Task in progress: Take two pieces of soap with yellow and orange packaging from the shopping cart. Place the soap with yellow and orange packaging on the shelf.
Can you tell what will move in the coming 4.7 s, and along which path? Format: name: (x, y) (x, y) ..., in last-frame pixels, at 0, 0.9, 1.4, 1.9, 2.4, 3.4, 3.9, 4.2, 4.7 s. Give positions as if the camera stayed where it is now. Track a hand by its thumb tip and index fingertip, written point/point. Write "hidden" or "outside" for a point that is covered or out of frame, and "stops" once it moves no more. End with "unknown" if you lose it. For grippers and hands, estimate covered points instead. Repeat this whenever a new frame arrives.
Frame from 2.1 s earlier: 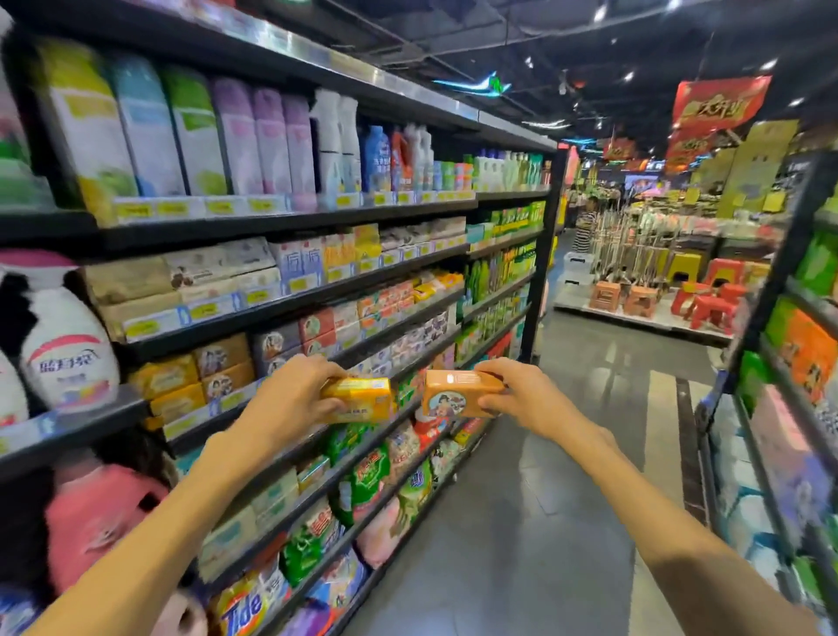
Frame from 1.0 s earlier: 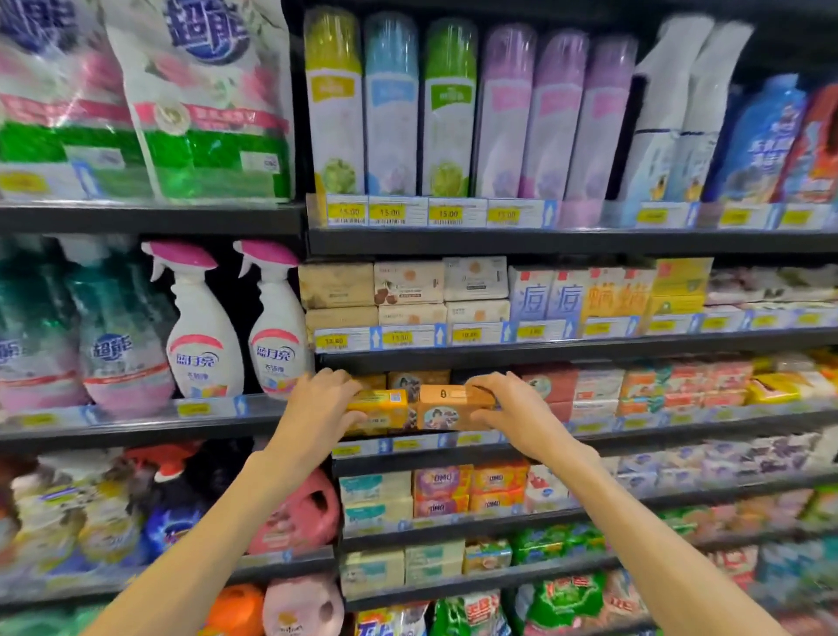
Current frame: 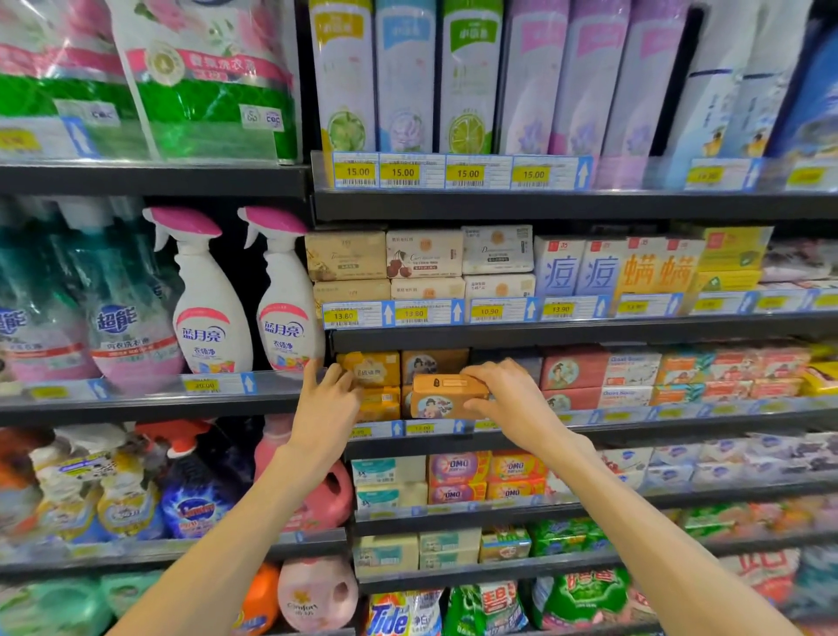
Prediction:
orange soap box: (449, 397) (434, 403) (435, 403) (428, 411) stops
left hand: (337, 423)/(341, 408) (346, 414)/(349, 404) (342, 423)/(351, 403) (334, 515)/(326, 492) outside unknown
right hand: (463, 402)/(458, 377) (465, 432)/(457, 404) (462, 429)/(456, 405) (403, 469)/(388, 434) outside unknown

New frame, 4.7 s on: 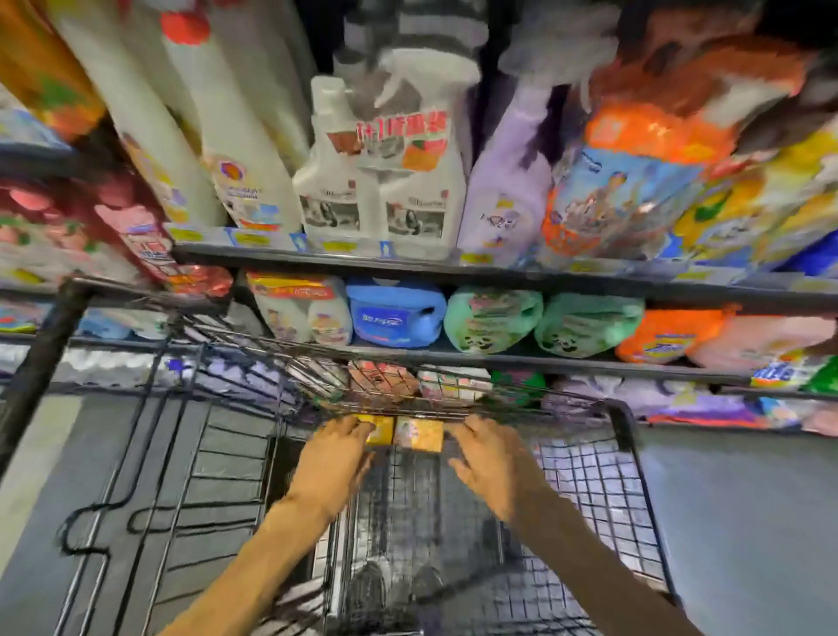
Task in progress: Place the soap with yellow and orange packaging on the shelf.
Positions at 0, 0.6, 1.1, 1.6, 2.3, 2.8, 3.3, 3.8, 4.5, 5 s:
yellow soap bar: (375, 429) (375, 429) (377, 435) (375, 445) (392, 447) (518, 461) outside hidden hidden outside
orange soap box: (420, 434) (420, 434) (413, 433) (415, 438) (444, 452) (637, 495) hidden hidden hidden outside
left hand: (361, 462)/(368, 435) (357, 443)/(368, 421) (364, 460)/(365, 423) (348, 457)/(362, 428) (383, 455)/(385, 429) (504, 482)/(506, 433) unknown
right hand: (451, 453)/(452, 423) (432, 445)/(427, 429) (426, 438)/(428, 421) (436, 469)/(432, 419) (450, 463)/(453, 439) (653, 538)/(665, 500) unknown

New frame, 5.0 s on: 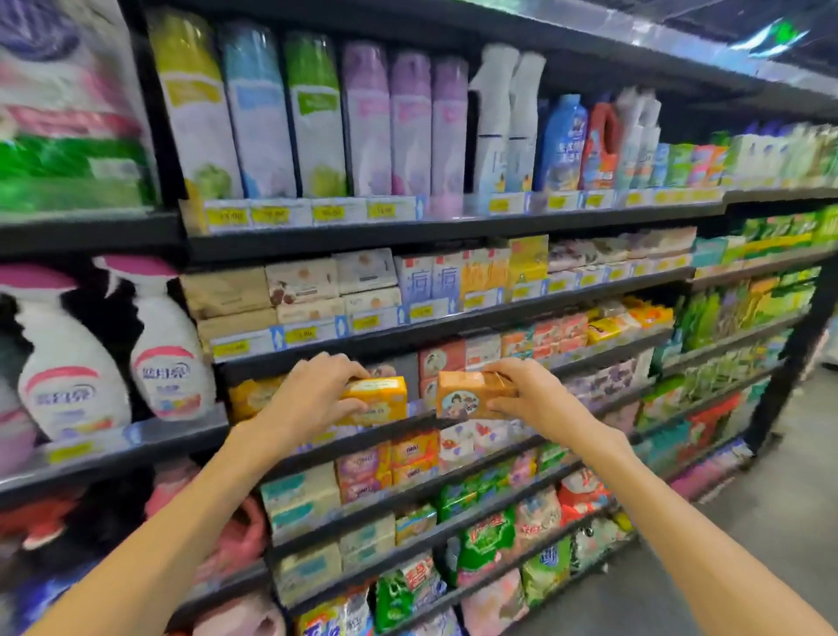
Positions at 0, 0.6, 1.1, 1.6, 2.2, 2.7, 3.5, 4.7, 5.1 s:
yellow soap bar: (371, 400) (278, 406) (282, 406) (274, 406) (273, 405) (275, 405) (275, 404) (262, 402) (266, 399)
orange soap box: (474, 395) (365, 382) (351, 389) (346, 387) (335, 390) stops
left hand: (373, 404)/(372, 373) (279, 408)/(268, 380) (276, 418)/(271, 393) (261, 414)/(258, 389) (262, 408)/(258, 393) (259, 409)/(260, 387) (261, 405)/(256, 394) (236, 427)/(247, 406) (248, 409)/(249, 393)
right hand: (490, 408)/(484, 379) (378, 383)/(367, 356) (365, 390)/(357, 360) (359, 387)/(352, 359) (347, 389)/(342, 363) (351, 391)/(347, 365) (350, 387)/(336, 362) (295, 413)/(283, 392) (291, 403)/(287, 385)

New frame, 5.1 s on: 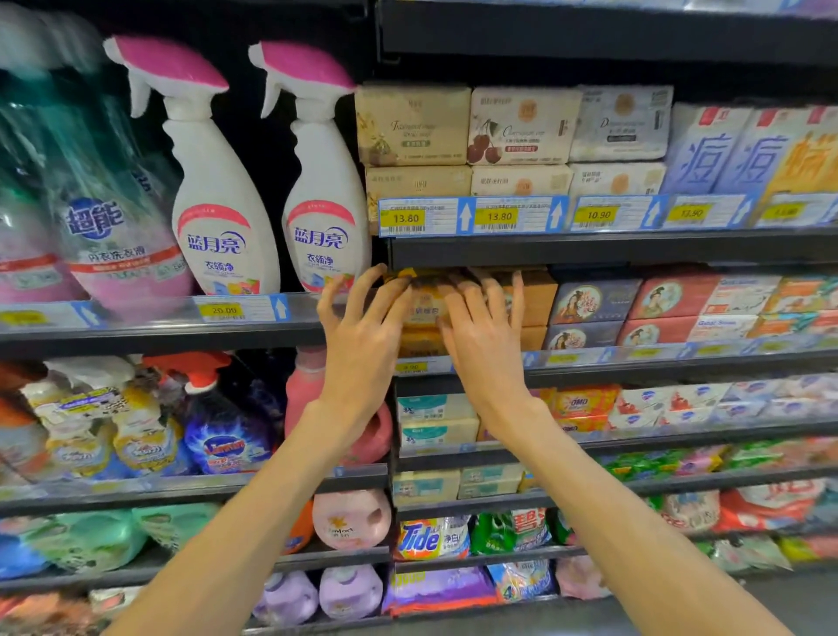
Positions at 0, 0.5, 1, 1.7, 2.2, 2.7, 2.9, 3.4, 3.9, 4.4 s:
left hand: (401, 308)/(405, 287) (401, 340)/(410, 320) (407, 352)/(406, 346) (397, 327)/(407, 274) (399, 330)/(407, 277) (460, 338)/(464, 294) (482, 323)/(481, 281) (478, 311)/(479, 273) (477, 337)/(477, 278) (467, 364)/(464, 315)
right hand: (452, 312)/(451, 287) (456, 336)/(448, 315) (448, 356)/(439, 329) (444, 335)/(448, 280) (445, 333)/(448, 275) (517, 324)/(534, 280) (536, 323)/(548, 279) (540, 317)/(549, 280) (529, 335)/(542, 282) (522, 350)/(529, 303)

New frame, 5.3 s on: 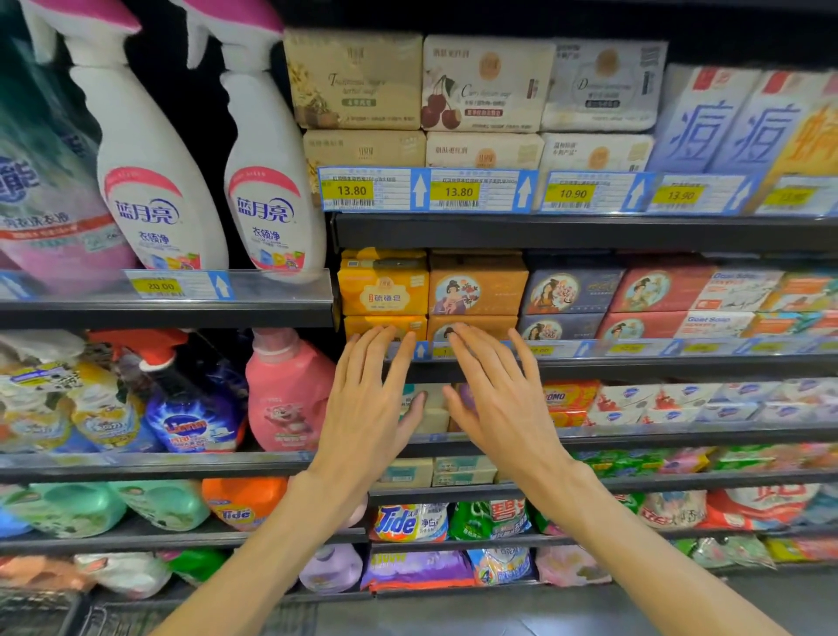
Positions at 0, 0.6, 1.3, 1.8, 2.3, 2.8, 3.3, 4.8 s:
left hand: (418, 388)/(405, 332) (444, 319)/(452, 254) (451, 296)/(443, 255) (440, 285)/(435, 262) (439, 283)/(433, 263) (449, 294)/(447, 254) (539, 370)/(553, 341) (657, 378)/(653, 334)
right hand: (450, 379)/(459, 332) (488, 318)/(508, 255) (493, 306)/(506, 261) (506, 293)/(508, 263) (507, 288)/(507, 258) (518, 302)/(526, 256) (607, 366)/(608, 330) (675, 363)/(663, 334)

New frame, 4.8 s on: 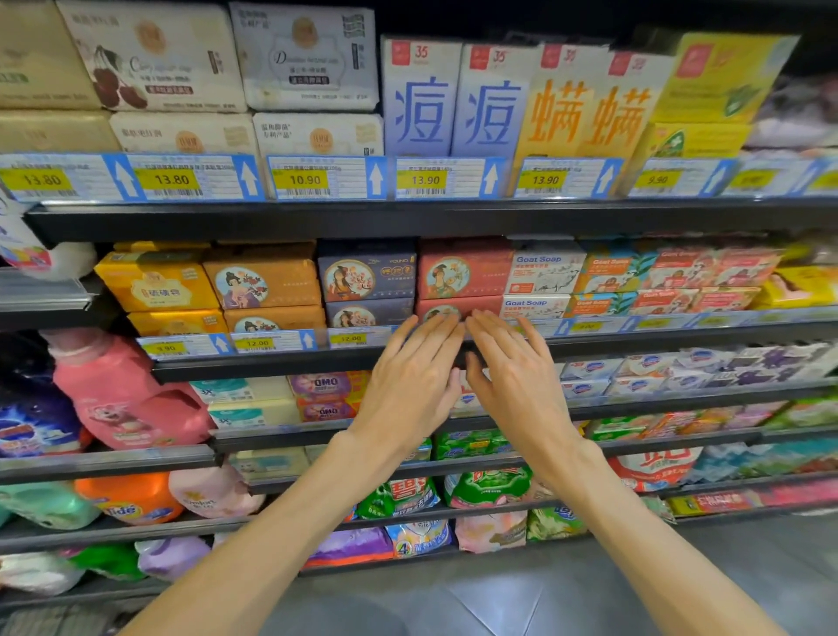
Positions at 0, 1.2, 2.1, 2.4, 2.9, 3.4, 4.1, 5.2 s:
left hand: (454, 366)/(457, 321) (343, 308)/(357, 272) (337, 278)/(336, 242) (339, 280)/(337, 240) (336, 266)/(337, 241) (338, 267)/(339, 241) (438, 278)/(437, 243) (444, 279)/(439, 233)
right hand: (478, 349)/(474, 319) (428, 300)/(418, 270) (406, 277)/(407, 234) (413, 283)/(415, 234) (404, 270)/(410, 241) (404, 269)/(409, 238) (496, 279)/(509, 237) (496, 281)/(513, 237)

